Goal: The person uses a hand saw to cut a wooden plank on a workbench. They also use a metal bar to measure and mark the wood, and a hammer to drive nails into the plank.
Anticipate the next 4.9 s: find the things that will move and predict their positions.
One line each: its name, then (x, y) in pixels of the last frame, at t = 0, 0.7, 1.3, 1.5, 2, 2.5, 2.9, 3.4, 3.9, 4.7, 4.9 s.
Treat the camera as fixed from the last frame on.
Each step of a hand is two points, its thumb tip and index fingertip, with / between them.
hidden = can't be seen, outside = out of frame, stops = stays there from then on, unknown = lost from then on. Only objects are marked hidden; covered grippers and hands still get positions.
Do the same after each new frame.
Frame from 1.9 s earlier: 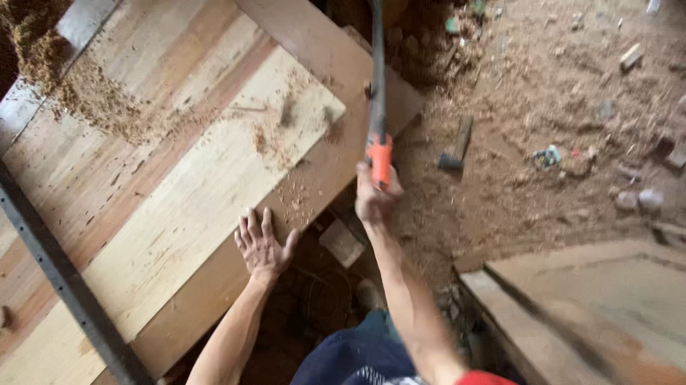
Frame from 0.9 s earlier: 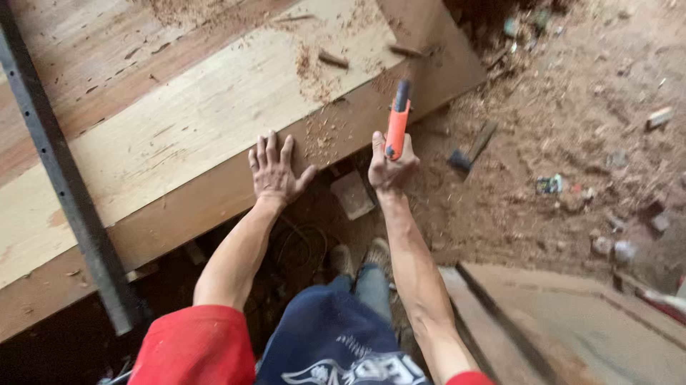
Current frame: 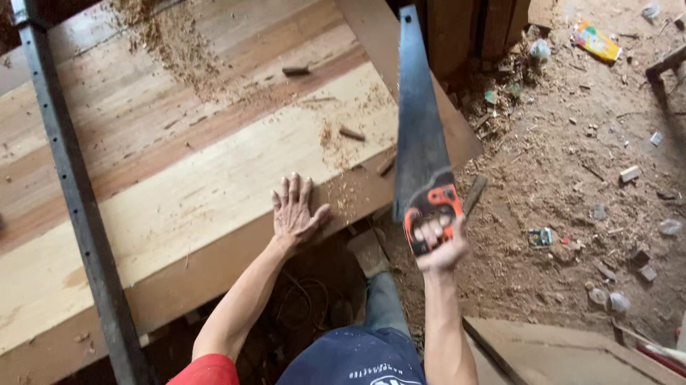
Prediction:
hand saw with orange and black handle: (421, 144) outside outside (333, 0) outside outside outside outside outside outside outside
left hand: (327, 206)/(307, 178) (292, 103)/(264, 84) (292, 102)/(266, 82) (290, 99)/(263, 83) (290, 95)/(265, 76) (288, 102)/(265, 86) (289, 96)/(266, 80) (287, 97)/(265, 80) (289, 102)/(269, 85) stops
right hand: (468, 217)/(447, 224) (359, 6)/outside outside (353, 24)/(351, 15) outside (344, 2)/outside outside (358, 24)/(357, 16) outside outside (345, 16)/(343, 10)

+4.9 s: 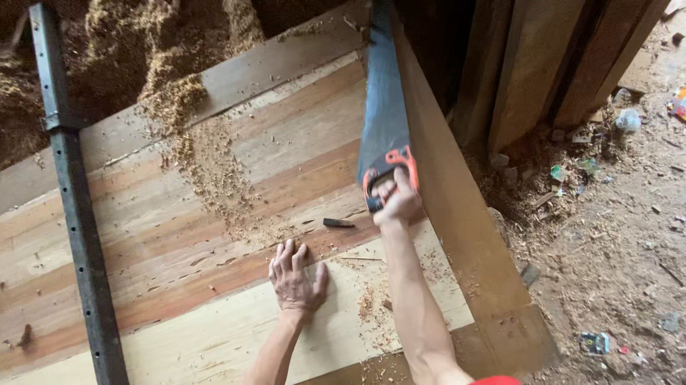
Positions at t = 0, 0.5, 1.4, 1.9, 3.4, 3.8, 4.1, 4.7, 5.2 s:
hand saw with orange and black handle: (384, 118) (389, 100) (382, 127) (259, 76) (318, 291) (303, 300) stops
dark wooden peg: (338, 222) (338, 222) (338, 222) (338, 222) outside outside outside outside hidden
brown wooden peg: (387, 305) (387, 305) (387, 305) (387, 305) (387, 305) (387, 305) (403, 300) (404, 329) (517, 278)
light brown wooden peg: (427, 349) (427, 349) (427, 349) (427, 349) (427, 349) (415, 348) (412, 358) (407, 378) outside
left hand: (321, 265)/(302, 245) (323, 261)/(303, 240) (321, 267)/(303, 249) (315, 258)/(300, 242) (262, 368)/(253, 371) (251, 375)/(235, 377) (256, 377)/(238, 377) (277, 384)/(274, 369) outside
right hand: (402, 170)/(400, 158) (402, 145)/(409, 127) (394, 181)/(401, 164) (287, 92)/(286, 96) outside/(338, 378) (405, 358)/(416, 342) (401, 325)/(408, 312) (391, 379)/(387, 369) (408, 379)/(394, 377)

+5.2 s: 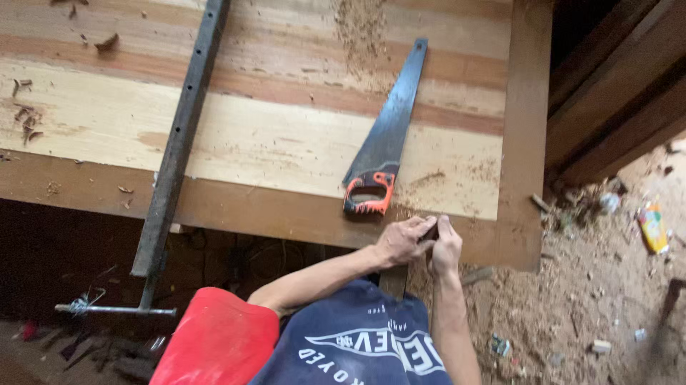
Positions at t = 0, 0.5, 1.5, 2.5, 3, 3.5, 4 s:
light brown wooden peg: (431, 230) (482, 211) hidden hidden hidden hidden hidden
pile of sawdust: (360, 27) (360, 27) (360, 27) (360, 27) outside outside outside
left hand: (435, 242)/(435, 218) (328, 198)/(304, 175) (216, 87)/(184, 61) (222, 47)/(195, 30) stops
right hand: (445, 217)/(430, 217) (402, 189)/(417, 182) (356, 142)/(371, 144) outside outside outside outside

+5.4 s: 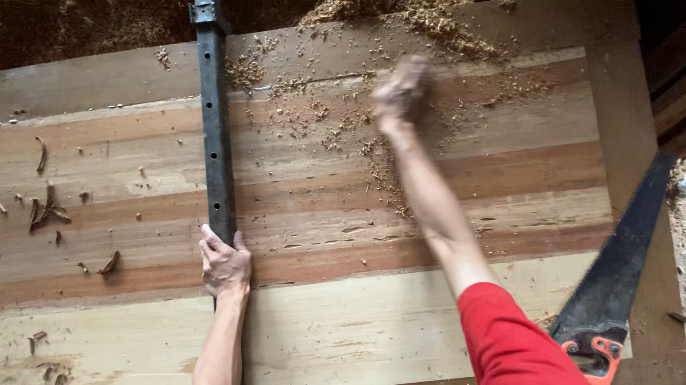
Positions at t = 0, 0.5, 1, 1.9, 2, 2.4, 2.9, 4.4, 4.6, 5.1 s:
pile of sawdust: (434, 27) (354, 19) (354, 19) (354, 19) (354, 19) (354, 19) hidden hidden hidden hidden
left hand: (239, 232)/(200, 224) (240, 234)/(202, 226) (242, 233)/(205, 227) (237, 237)/(205, 221) (240, 255)/(202, 239) (247, 360)/(213, 342) outside outside outside outside
right hand: (376, 81)/(384, 63) (380, 78)/(372, 79) (312, 274)/(302, 245) outside/(322, 376) (367, 383)/(351, 366) outside outside outside outside outside

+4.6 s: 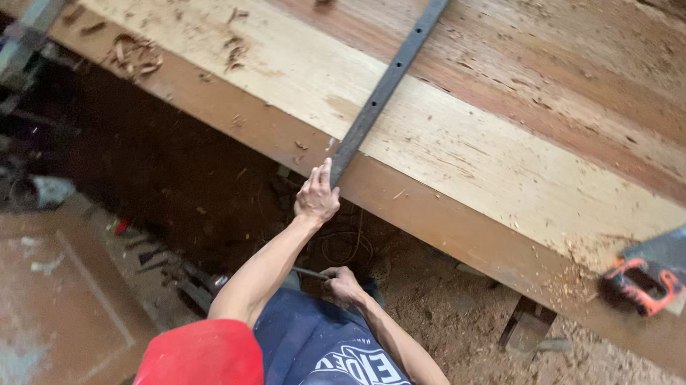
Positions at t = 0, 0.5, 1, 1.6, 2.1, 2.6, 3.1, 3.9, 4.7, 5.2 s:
metal bar clamp's screw handle: (305, 272) (298, 270) (293, 269) (303, 272) (297, 267) (290, 262) (269, 261) (222, 248) (262, 260) (257, 259)
left hand: (336, 190)/(326, 157) (326, 199)/(322, 170) (289, 254)/(297, 263) unknown
right hand: (326, 282)/(320, 277) (341, 252)/(338, 260) (341, 256)/(331, 265) (336, 254)/(333, 263) (323, 246)/(317, 252) (327, 246)/(330, 244) (259, 273)/(278, 263) (201, 246)/(202, 243) (200, 227)/(207, 231) (203, 229)/(207, 233)

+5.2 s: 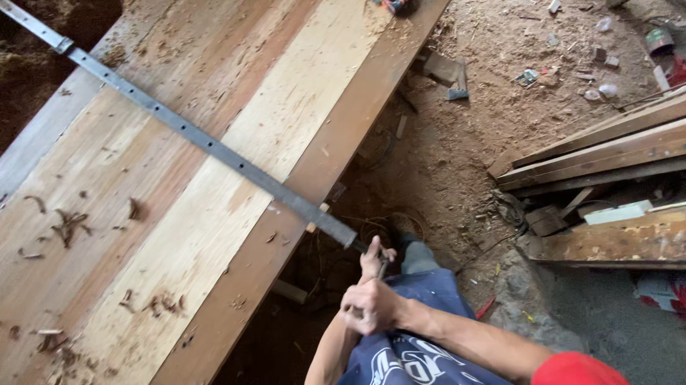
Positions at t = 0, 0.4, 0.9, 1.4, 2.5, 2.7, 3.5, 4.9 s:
left hand: (375, 235)/(381, 249) (376, 234)/(381, 251) (377, 232)/(382, 247) (372, 255)/(377, 259) (392, 245)/(397, 245) (386, 236)/(388, 248) (390, 246)/(398, 239) (394, 244)/(400, 250)
right hand: (346, 314)/(350, 311) (337, 317)/(345, 318) (343, 305)/(349, 308) (362, 276)/(366, 281) (377, 263)/(373, 276) (370, 265)/(369, 278) (374, 266)/(371, 278) (397, 237)/(395, 248)

